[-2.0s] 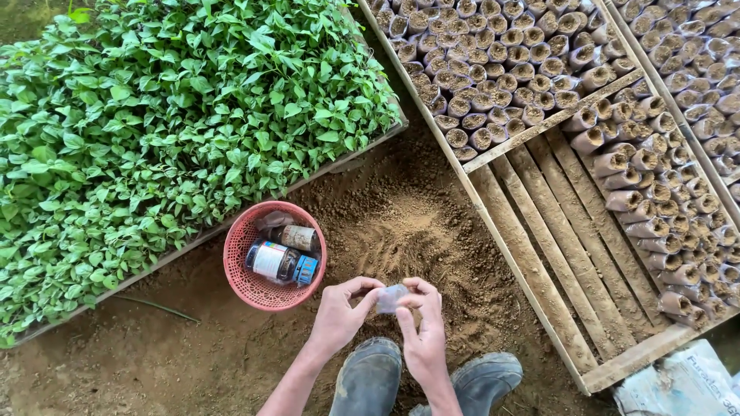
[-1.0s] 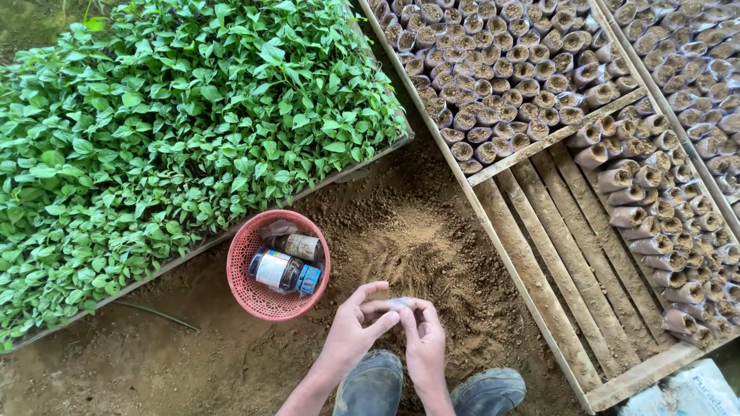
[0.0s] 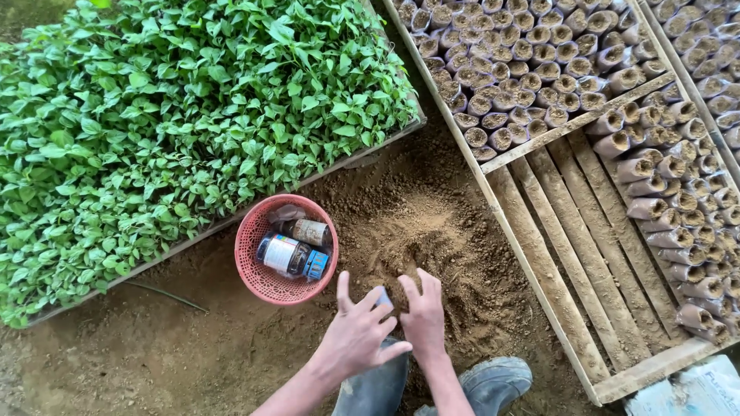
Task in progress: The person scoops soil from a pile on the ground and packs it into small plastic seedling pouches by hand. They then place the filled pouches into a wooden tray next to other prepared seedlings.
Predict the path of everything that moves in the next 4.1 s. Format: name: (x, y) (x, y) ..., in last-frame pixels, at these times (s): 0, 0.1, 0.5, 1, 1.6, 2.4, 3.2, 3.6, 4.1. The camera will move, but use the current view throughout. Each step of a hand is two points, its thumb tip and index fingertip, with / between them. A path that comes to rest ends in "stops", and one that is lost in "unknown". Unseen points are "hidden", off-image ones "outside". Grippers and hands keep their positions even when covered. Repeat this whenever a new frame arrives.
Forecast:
small clear plastic seedling pouch: (383, 302) (395, 296) (396, 297) (396, 299) (396, 293) (383, 285) (386, 286) (390, 291) (390, 293)
left hand: (411, 344)/(389, 319) (418, 340)/(398, 315) (415, 325)/(399, 315) (407, 320)/(397, 314) (406, 328)/(385, 322) (400, 328)/(381, 314) (406, 329)/(382, 321) (396, 321)/(397, 304) (391, 331)/(386, 322)
right hand: (396, 296)/(402, 276) (418, 288)/(413, 277) (420, 327)/(421, 281) (408, 320)/(408, 290) (422, 303)/(423, 281) (412, 306)/(398, 279) (407, 326)/(421, 285) (400, 322)/(400, 286) (396, 302)/(394, 289)

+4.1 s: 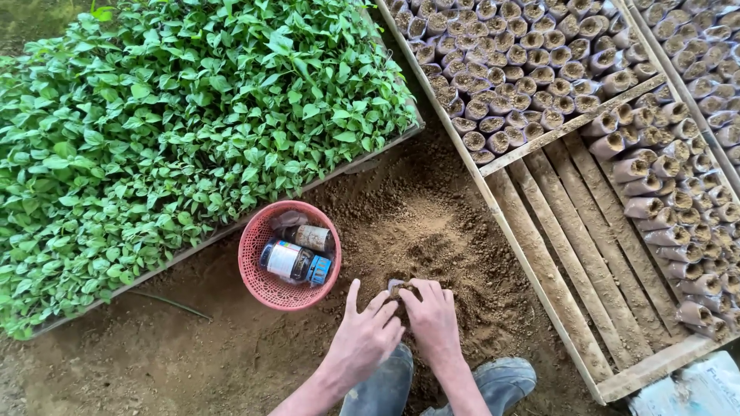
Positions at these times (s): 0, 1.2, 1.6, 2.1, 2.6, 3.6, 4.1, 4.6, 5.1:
small clear plastic seedling pouch: (398, 292) (392, 308) (373, 299) (393, 294) (410, 308) (413, 312) (402, 303) (390, 300) (386, 294)
left hand: (400, 330)/(395, 321) (385, 283)/(402, 297) (369, 277)/(380, 289) (389, 273)/(401, 284) (414, 285)/(425, 306) (417, 289)/(424, 305) (406, 285)/(412, 298) (388, 278)/(398, 293) (381, 273)/(393, 286)
right hand: (404, 301)/(402, 288) (385, 333)/(395, 301) (400, 301)/(413, 267) (398, 309)/(402, 285) (427, 327)/(414, 296) (410, 332)/(415, 297) (395, 338)/(404, 298) (405, 322)/(407, 287) (420, 298)/(422, 284)

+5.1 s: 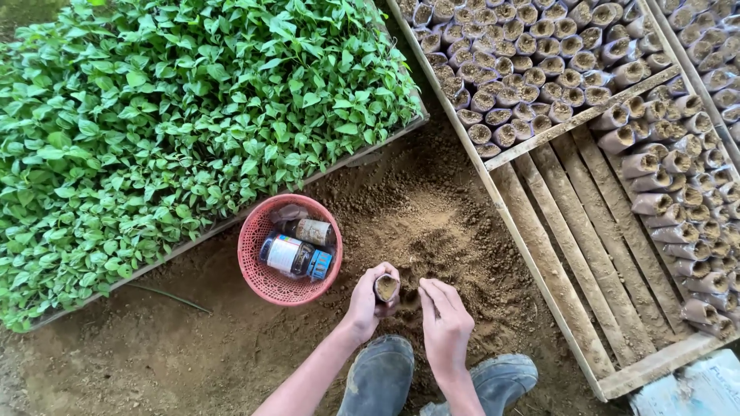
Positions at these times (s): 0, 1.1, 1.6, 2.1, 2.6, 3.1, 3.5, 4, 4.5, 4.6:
small clear plastic seedling pouch: (386, 289) (405, 300) (401, 297) (400, 296) (401, 296) (430, 309) (440, 309) (481, 320) outside outside
left hand: (380, 268)/(393, 281) (405, 282)/(416, 297) (399, 277)/(413, 292) (398, 276)/(409, 289) (398, 273)/(410, 288) (429, 293)/(446, 299) (425, 291)/(451, 309) (450, 297)/(469, 293) (450, 324)/(449, 279) (443, 326)/(438, 276)
right hand: (421, 294)/(423, 280) (405, 326)/(413, 294) (389, 326)/(399, 288) (392, 327)/(409, 284) (391, 323)/(404, 285) (440, 326)/(453, 284) (450, 325)/(458, 295) (492, 326)/(483, 315) outside (735, 311)/outside

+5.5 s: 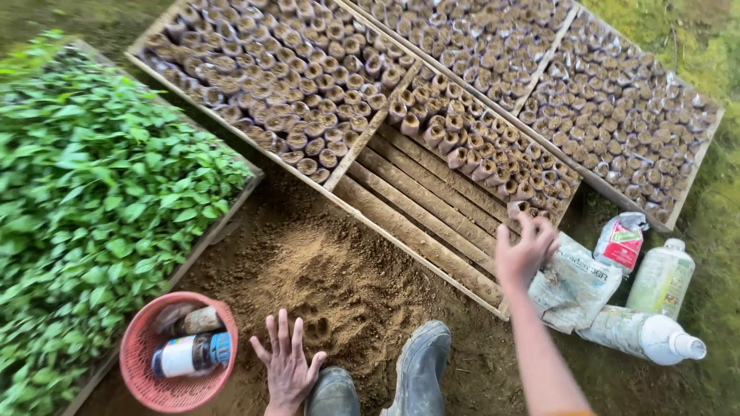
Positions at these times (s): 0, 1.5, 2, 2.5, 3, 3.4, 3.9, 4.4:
small clear plastic seedling pouch: hidden hidden hidden hidden (148, 414) (151, 411) outside (200, 401)
left hand: (325, 353)/(298, 318) (169, 415)/(163, 415) (147, 415)/outside outside/(132, 409) (144, 412)/(137, 412) outside/(130, 405) outside (158, 405)/(158, 409)
right hand: (506, 225)/(517, 216) outside/(337, 400) outside/(331, 399) outside/(331, 403) outside/(331, 403) outside/(330, 404) outside/(329, 405) outside/(329, 404)

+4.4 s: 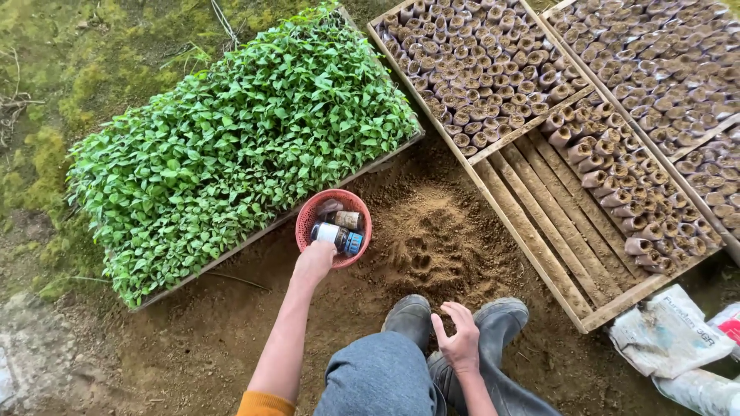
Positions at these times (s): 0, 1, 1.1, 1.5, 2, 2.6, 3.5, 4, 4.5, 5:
small clear plastic seedling pouch: (369, 255) (454, 258) (452, 252) (442, 247) (434, 252) (432, 242) (425, 245) (413, 246) (405, 258) (388, 260)
left hand: (332, 254)/(329, 259) (425, 240)/(427, 235) (439, 242)/(438, 242) (438, 246)/(442, 243) (426, 245)/(431, 241) (422, 246)/(419, 226) (420, 251)/(401, 219) (420, 251)/(402, 219) (397, 254)/(396, 245) (409, 286)/(404, 256)
right hand: (435, 318)/(442, 308) (464, 264)/(458, 265) (458, 262)/(458, 262) (440, 261)/(441, 263) (443, 255)/(435, 249) (441, 250)/(435, 251) (436, 248)/(431, 248) (427, 255)/(423, 254) (404, 265)/(400, 253) (385, 263)/(389, 231)

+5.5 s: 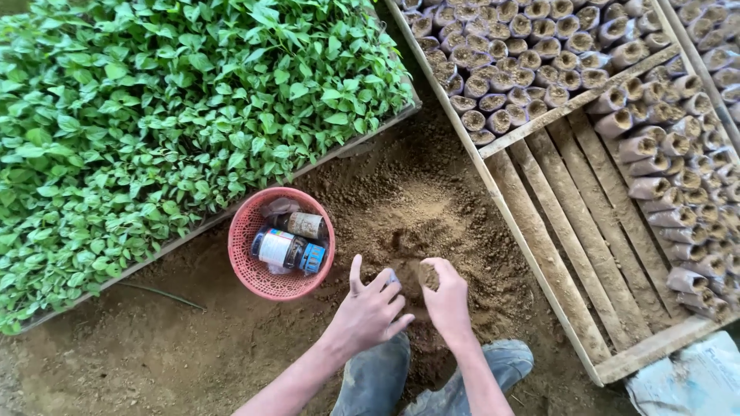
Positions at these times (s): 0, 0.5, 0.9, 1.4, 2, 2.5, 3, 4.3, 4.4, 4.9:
small clear plastic seedling pouch: (391, 278) (399, 279) (404, 276) (401, 277) (392, 283) (394, 273) (396, 281) (406, 284) (404, 289) (391, 300)
left hand: (412, 314)/(395, 302) (418, 306)/(401, 298) (416, 308)/(402, 296) (409, 308)/(393, 303) (399, 301)/(401, 289) (405, 314)/(388, 302) (401, 312)/(387, 307) (381, 300)/(385, 287) (377, 281)/(403, 284) (385, 276)/(400, 285)
right hand: (423, 278)/(422, 265) (426, 310)/(430, 265) (424, 290)/(423, 271) (417, 313)/(414, 256) (420, 308)/(406, 280) (418, 300)/(420, 274) (420, 303)/(403, 276) (409, 298)/(408, 285) (407, 303)/(406, 290) (411, 307)/(414, 296)

